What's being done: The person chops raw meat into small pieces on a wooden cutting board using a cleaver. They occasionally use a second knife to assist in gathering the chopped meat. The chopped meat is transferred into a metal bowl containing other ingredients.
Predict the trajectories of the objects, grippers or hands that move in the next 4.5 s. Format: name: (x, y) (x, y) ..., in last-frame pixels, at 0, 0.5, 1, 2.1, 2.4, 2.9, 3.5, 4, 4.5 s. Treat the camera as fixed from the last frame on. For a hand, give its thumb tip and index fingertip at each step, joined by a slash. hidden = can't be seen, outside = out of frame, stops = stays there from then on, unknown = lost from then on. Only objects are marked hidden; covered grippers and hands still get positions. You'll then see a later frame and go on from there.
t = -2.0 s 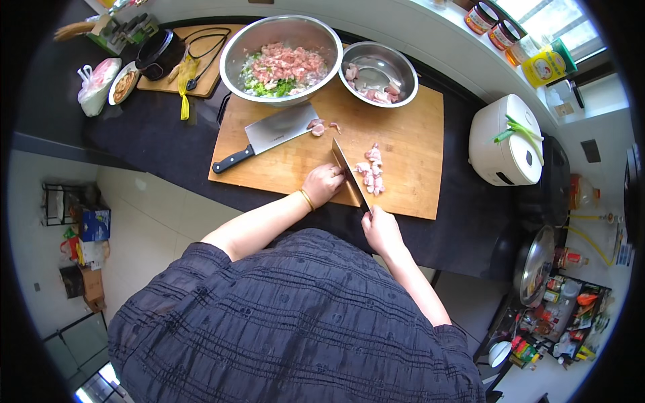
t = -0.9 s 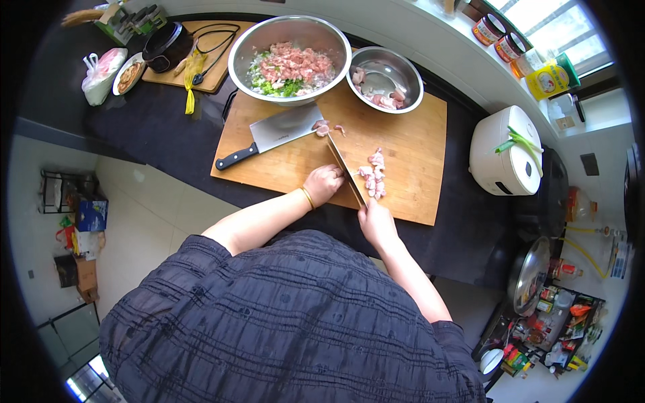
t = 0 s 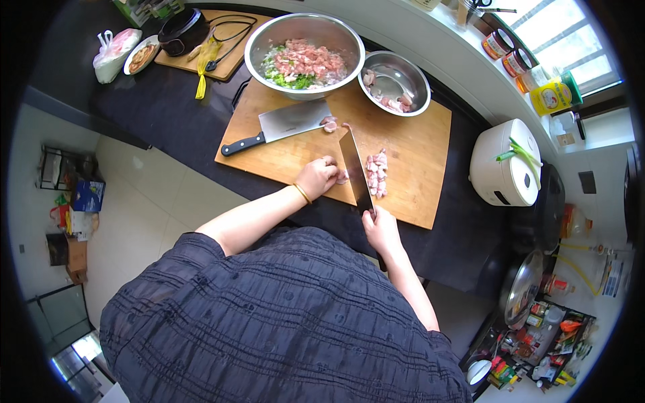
cleaver with wooden handle: (355, 168) (348, 173) (345, 166) (356, 168) (350, 179) (340, 163) (332, 153) (330, 157) (349, 153)
right hand: (366, 211)/(369, 216) (364, 213)/(369, 217) (362, 202)/(367, 205) (372, 209)/(376, 212) (369, 217)/(373, 220) (359, 199)/(363, 202) (350, 193)/(355, 195) (349, 193)/(354, 196) (361, 189)/(364, 189)

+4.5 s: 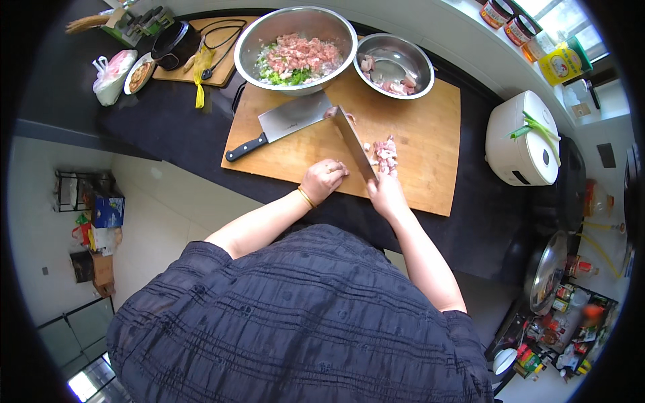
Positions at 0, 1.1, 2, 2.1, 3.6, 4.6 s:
cleaver with wooden handle: (355, 144) (340, 153) (346, 159) (337, 148) (404, 179) (370, 174)
strip of raw meat: (344, 169) hidden hidden hidden (371, 145) hidden
fatty slice of raw meat: (331, 114) (331, 114) (331, 114) (331, 114) (331, 114) (344, 115)
left hand: (343, 177)/(345, 172) (343, 176)/(343, 171) (342, 176)/(341, 171) (342, 175)/(341, 171) (370, 146)/(368, 143) (343, 118)/(341, 114)
right hand: (371, 180)/(374, 180) (361, 190)/(367, 193) (367, 196)/(372, 198) (362, 190)/(367, 192) (430, 218)/(436, 203) (393, 212)/(395, 212)

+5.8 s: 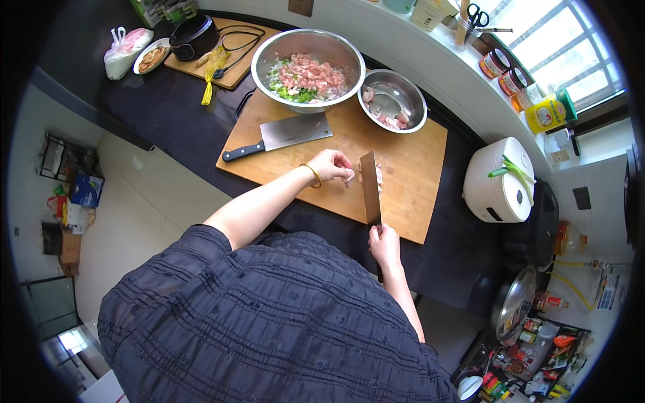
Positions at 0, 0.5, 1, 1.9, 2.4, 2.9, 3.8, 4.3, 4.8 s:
cleaver with wooden handle: (371, 187) (365, 185) (371, 185) (358, 189) (355, 186) (361, 195) (366, 168) (356, 191) (339, 168)
left hand: (352, 172)/(348, 169) (343, 182)/(339, 180) (343, 169)/(343, 167) (348, 190)/(346, 189) (347, 190)/(343, 190) (342, 193)/(341, 190) stops
right hand: (374, 225)/(374, 231) (373, 223)/(374, 231) (377, 223)/(378, 230) (374, 224)/(377, 229) (374, 221)/(378, 222) (378, 225)/(380, 225) (377, 208)/(377, 209) (378, 227)/(381, 230) (359, 205)/(363, 206)

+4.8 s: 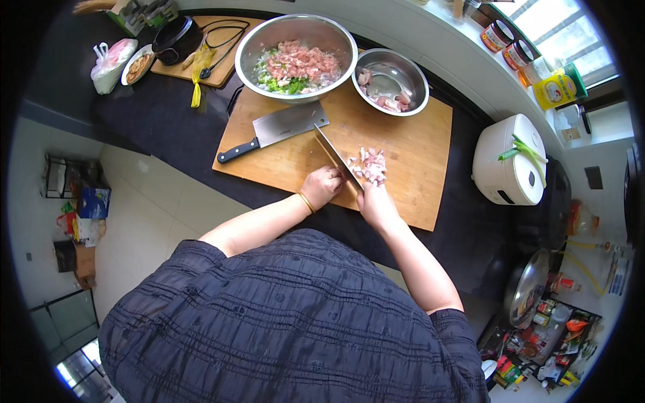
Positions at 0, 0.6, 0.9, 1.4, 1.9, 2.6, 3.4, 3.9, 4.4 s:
cleaver with wooden handle: (339, 158) (354, 183) (335, 156) (363, 171) (337, 155) (355, 181) (330, 159) (351, 184) (333, 159)
right hand: (363, 196)/(367, 196) (375, 218)/(379, 220) (357, 194)/(362, 195) (379, 210)/(381, 211) (358, 195)/(363, 196) (376, 218)/(380, 220) (356, 195)/(360, 198) (376, 219)/(381, 223) (358, 198)/(363, 200)

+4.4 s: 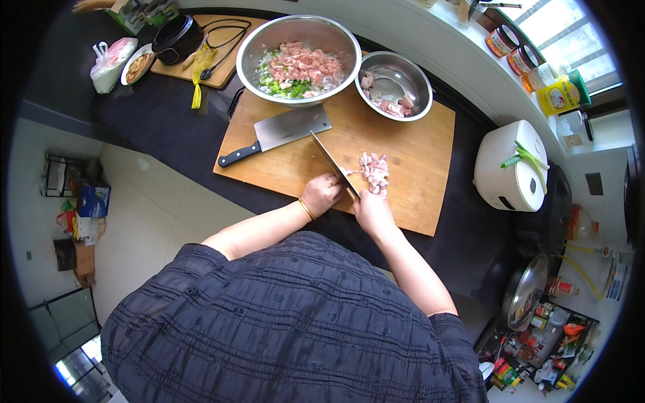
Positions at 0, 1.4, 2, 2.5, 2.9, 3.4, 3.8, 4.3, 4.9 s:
cleaver with wooden handle: (335, 163) (364, 186) (369, 181) (356, 184) (350, 183) (351, 181) (341, 160) (402, 167) (392, 181)
fatty slice of raw meat: hidden (345, 188) (347, 184) (343, 182) hidden hidden hidden (356, 177) hidden
left hand: (342, 192)/(343, 188) (337, 189)/(337, 175) (342, 178)/(336, 172) (340, 185)/(338, 182) (342, 186)/(338, 183) (343, 188)/(341, 184) (344, 193)/(343, 189) (356, 179)/(355, 173) (343, 171)/(343, 163)
right hand: (360, 203)/(365, 205) (378, 226)/(380, 229) (377, 223)/(379, 227) (371, 226)/(374, 229) (367, 223)/(371, 227) (368, 220)/(372, 223) (357, 198)/(360, 199) (403, 212)/(402, 213) (412, 219)/(415, 214)

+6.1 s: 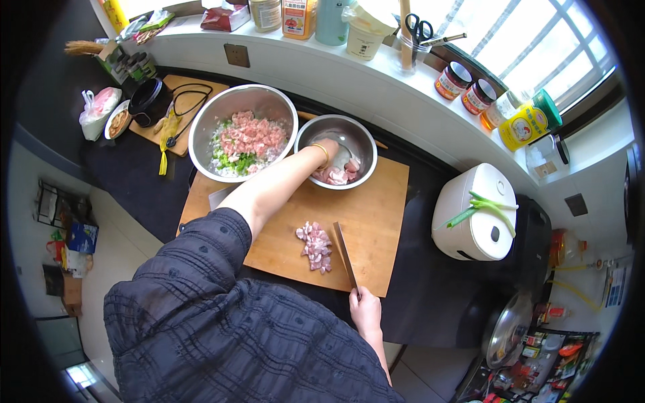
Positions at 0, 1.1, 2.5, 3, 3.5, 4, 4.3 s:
cleaver with wooden handle: (345, 254) (351, 250) (296, 242) (301, 240) (339, 250) (323, 253) (307, 255)
small chunk of raw meat: hidden (337, 155) (274, 243) (279, 241) (285, 239) (284, 242) (282, 244)
left hand: (328, 158)/(334, 153) (343, 158)/(338, 148) (278, 245)/(269, 244) (266, 232)/(258, 234) (320, 179)/(319, 177) (293, 244)/(288, 237) (290, 241)/(287, 239)
right hand: (354, 290)/(356, 294) (358, 285)/(360, 289) (308, 278)/(313, 277) (309, 277)/(312, 280) (339, 289)/(337, 299) (331, 293)/(334, 299) (321, 292)/(324, 296)

